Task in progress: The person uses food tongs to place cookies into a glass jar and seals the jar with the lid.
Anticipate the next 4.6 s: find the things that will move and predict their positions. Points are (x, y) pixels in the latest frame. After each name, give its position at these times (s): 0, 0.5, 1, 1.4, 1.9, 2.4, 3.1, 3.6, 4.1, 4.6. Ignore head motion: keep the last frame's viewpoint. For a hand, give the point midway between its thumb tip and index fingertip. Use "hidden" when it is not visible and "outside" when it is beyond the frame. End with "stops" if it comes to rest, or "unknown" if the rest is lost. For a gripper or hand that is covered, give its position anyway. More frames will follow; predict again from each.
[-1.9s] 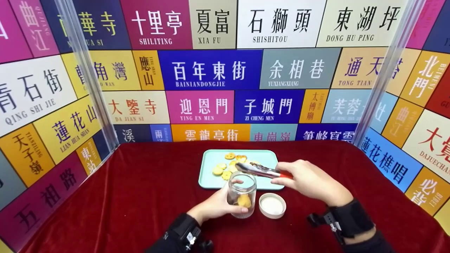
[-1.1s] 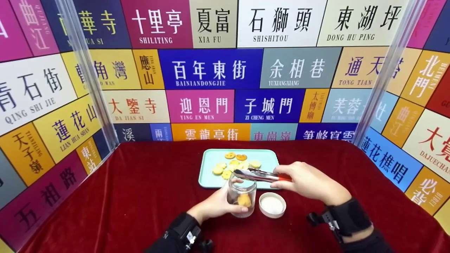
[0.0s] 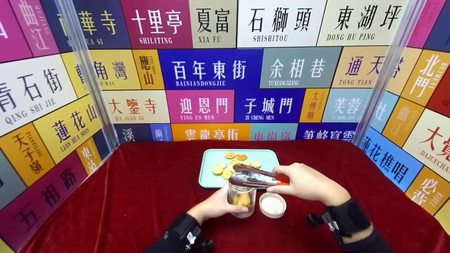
metal tongs with red handles: (262, 178) (261, 174) (276, 157) (278, 167) (277, 178) (271, 171) (270, 169) (275, 171) (278, 173) (281, 160)
round pale yellow cookie: (255, 164) (255, 164) (255, 164) (255, 164) (255, 164) (255, 164) (258, 163) (264, 162) (266, 165) (266, 149)
right hand: (275, 183) (274, 178) (288, 167) (293, 176) (291, 183) (283, 176) (281, 172) (286, 176) (290, 180) (294, 168)

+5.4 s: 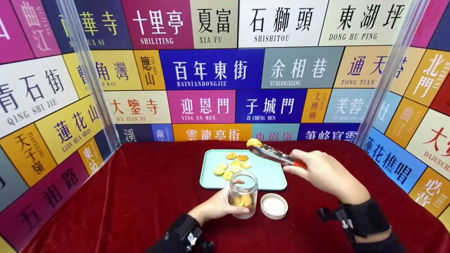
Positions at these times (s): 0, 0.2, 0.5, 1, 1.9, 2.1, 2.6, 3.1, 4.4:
metal tongs with red handles: (278, 156) (273, 165) (269, 170) (268, 176) (268, 174) (268, 174) (268, 169) (274, 163) (254, 174)
round pale yellow cookie: (254, 143) (247, 155) (245, 161) (245, 169) (247, 202) stops
right hand: (293, 165) (289, 171) (288, 177) (286, 182) (287, 181) (286, 181) (284, 177) (289, 171) (267, 179)

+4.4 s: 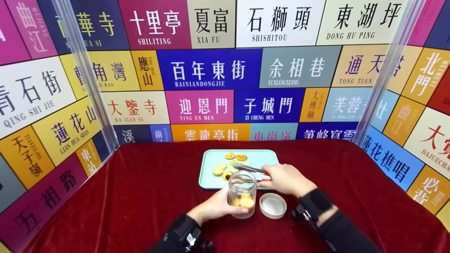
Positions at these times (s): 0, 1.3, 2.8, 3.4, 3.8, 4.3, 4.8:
metal tongs with red handles: (253, 174) (249, 174) (264, 169) (272, 159) (268, 159) (268, 163) (266, 174)
yellow ring-shaped cookie: (226, 175) (230, 169) (246, 161) (253, 149) (247, 149) (245, 153) (243, 168)
right hand: (266, 179) (260, 176) (277, 175) (285, 166) (283, 167) (284, 169) (283, 179)

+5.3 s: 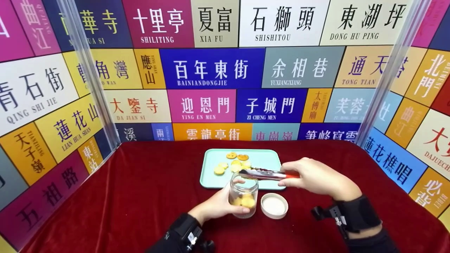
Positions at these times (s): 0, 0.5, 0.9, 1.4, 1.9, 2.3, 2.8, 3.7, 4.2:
metal tongs with red handles: (268, 174) (268, 174) (266, 172) (267, 169) (267, 168) (276, 158) (269, 171) (252, 168) (253, 170)
yellow ring-shaped cookie: (244, 169) (239, 196) stops
right hand: (284, 180) (284, 180) (281, 177) (282, 174) (281, 174) (289, 168) (281, 177) (265, 173) (264, 175)

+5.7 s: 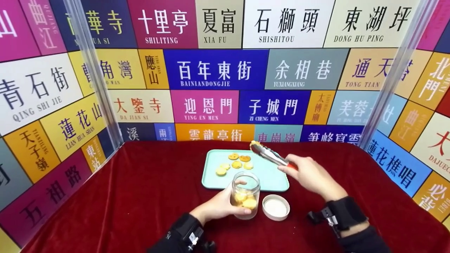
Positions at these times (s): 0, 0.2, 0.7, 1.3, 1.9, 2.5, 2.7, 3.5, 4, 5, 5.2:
metal tongs with red handles: (274, 156) (275, 155) (277, 156) (271, 172) (269, 176) (269, 177) (269, 177) (269, 176) (269, 173) (284, 164) (282, 169)
small pale yellow cookie: (255, 144) (253, 142) (254, 143) (246, 165) (245, 170) (245, 171) (245, 171) (250, 201) stops
right hand: (286, 166) (289, 165) (292, 165) (288, 179) (286, 182) (285, 183) (284, 183) (283, 181) (284, 178) (295, 172) (295, 177)

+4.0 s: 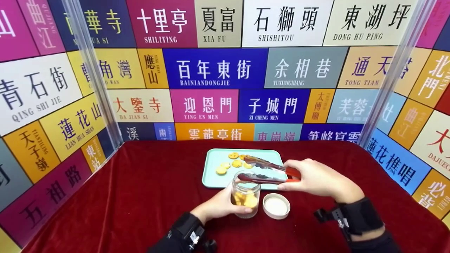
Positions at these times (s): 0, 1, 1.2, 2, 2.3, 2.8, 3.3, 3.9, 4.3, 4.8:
metal tongs with red handles: (269, 171) (284, 162) (282, 167) (269, 169) (264, 169) (262, 166) (263, 166) (268, 166) (275, 166) (280, 158)
round pale yellow cookie: (247, 165) (247, 165) (247, 165) (247, 165) (247, 165) (248, 163) (249, 163) (255, 160) (261, 159) (259, 150)
right hand: (285, 177) (296, 171) (295, 175) (280, 175) (276, 174) (273, 172) (274, 172) (280, 173) (287, 174) (293, 167)

